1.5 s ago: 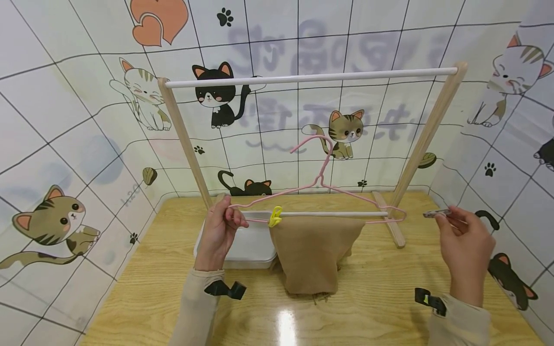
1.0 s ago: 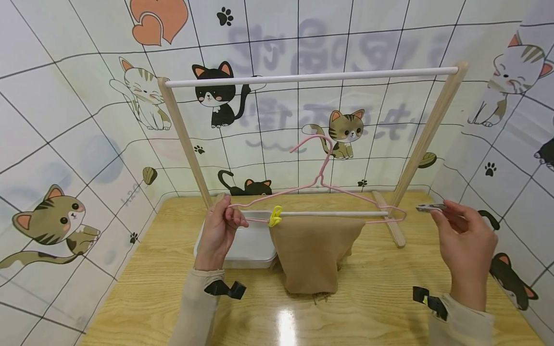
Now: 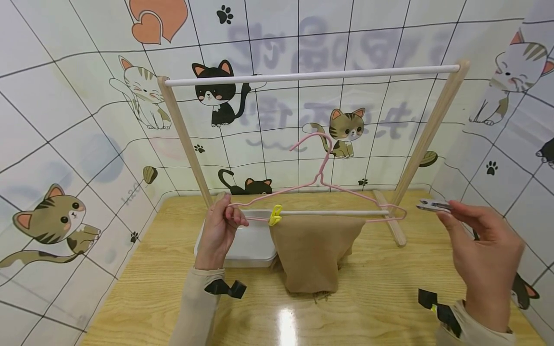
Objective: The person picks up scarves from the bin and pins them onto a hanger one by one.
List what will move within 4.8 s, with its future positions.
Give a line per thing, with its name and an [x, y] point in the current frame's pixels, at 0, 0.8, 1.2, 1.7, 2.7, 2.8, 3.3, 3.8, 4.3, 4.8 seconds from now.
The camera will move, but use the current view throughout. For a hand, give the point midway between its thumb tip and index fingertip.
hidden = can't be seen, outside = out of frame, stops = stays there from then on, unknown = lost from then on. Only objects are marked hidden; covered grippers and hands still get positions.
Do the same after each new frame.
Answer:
gray clothespin: [434, 206] [403, 207] [391, 209] [386, 209] [373, 218] [371, 218] [367, 219] [363, 221] stops
right hand: [448, 208] [418, 211] [404, 212] [398, 213] [384, 218] [382, 218] [378, 220] [373, 223] [371, 223] [370, 217]

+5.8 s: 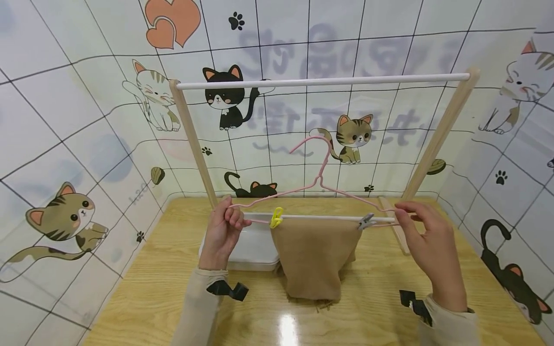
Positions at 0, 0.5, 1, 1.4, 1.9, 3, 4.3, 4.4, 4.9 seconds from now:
pink wire hanger: [318, 194] [318, 194] [319, 195] [319, 196] [319, 196] [326, 187] [334, 181] [335, 181] [336, 177]
tan scarf: [315, 256] [315, 255] [314, 256] [314, 257] [316, 259] [327, 259] [336, 255] stops
yellow clothespin: [277, 217] [276, 217] [276, 218] [276, 221] [278, 223] [286, 215] [295, 209] stops
gray clothespin: [366, 222] [365, 222] [365, 224] [368, 229] [371, 229] [380, 224] [390, 220] stops
left hand: [231, 207] [231, 207] [231, 208] [232, 208] [238, 207] [197, 184] [201, 162] [204, 163] [209, 167]
right hand: [400, 209] [384, 204] [377, 213] [381, 221] [384, 222] [396, 219] [404, 212] [404, 212] [411, 212]

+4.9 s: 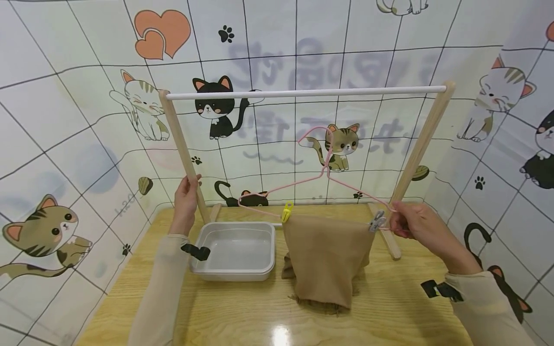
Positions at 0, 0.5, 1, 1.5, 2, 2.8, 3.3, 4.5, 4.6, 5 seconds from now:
pink wire hanger: [325, 184] [326, 177] [326, 167] [324, 155] [323, 145] [318, 137] [319, 135] [317, 136] stops
tan scarf: [327, 258] [324, 252] [323, 241] [319, 231] [316, 222] [312, 215] stops
yellow clothespin: [287, 212] [286, 205] [286, 194] [284, 182] [282, 173] [278, 166] [278, 164] [280, 165] stops
gray clothespin: [377, 221] [375, 215] [373, 206] [372, 196] [368, 188] [363, 181] [362, 178] [359, 180] stops
right hand: [398, 217] [398, 212] [396, 204] [394, 194] [391, 186] [384, 178] [383, 175] [381, 177] stops

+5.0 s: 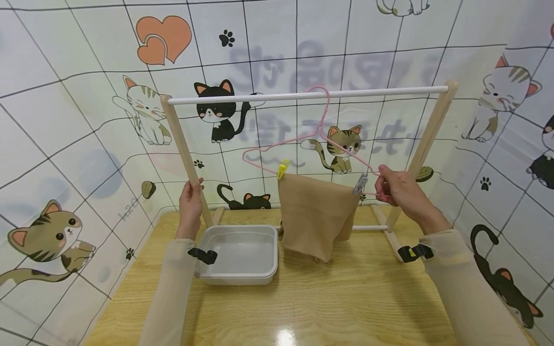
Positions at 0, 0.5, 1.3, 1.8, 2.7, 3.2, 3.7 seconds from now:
yellow clothespin: [283, 169] [285, 169] [289, 165] [291, 162] [294, 160] stops
right hand: [383, 181] [381, 182] [375, 183] [375, 184] [382, 184] [390, 183] [398, 185]

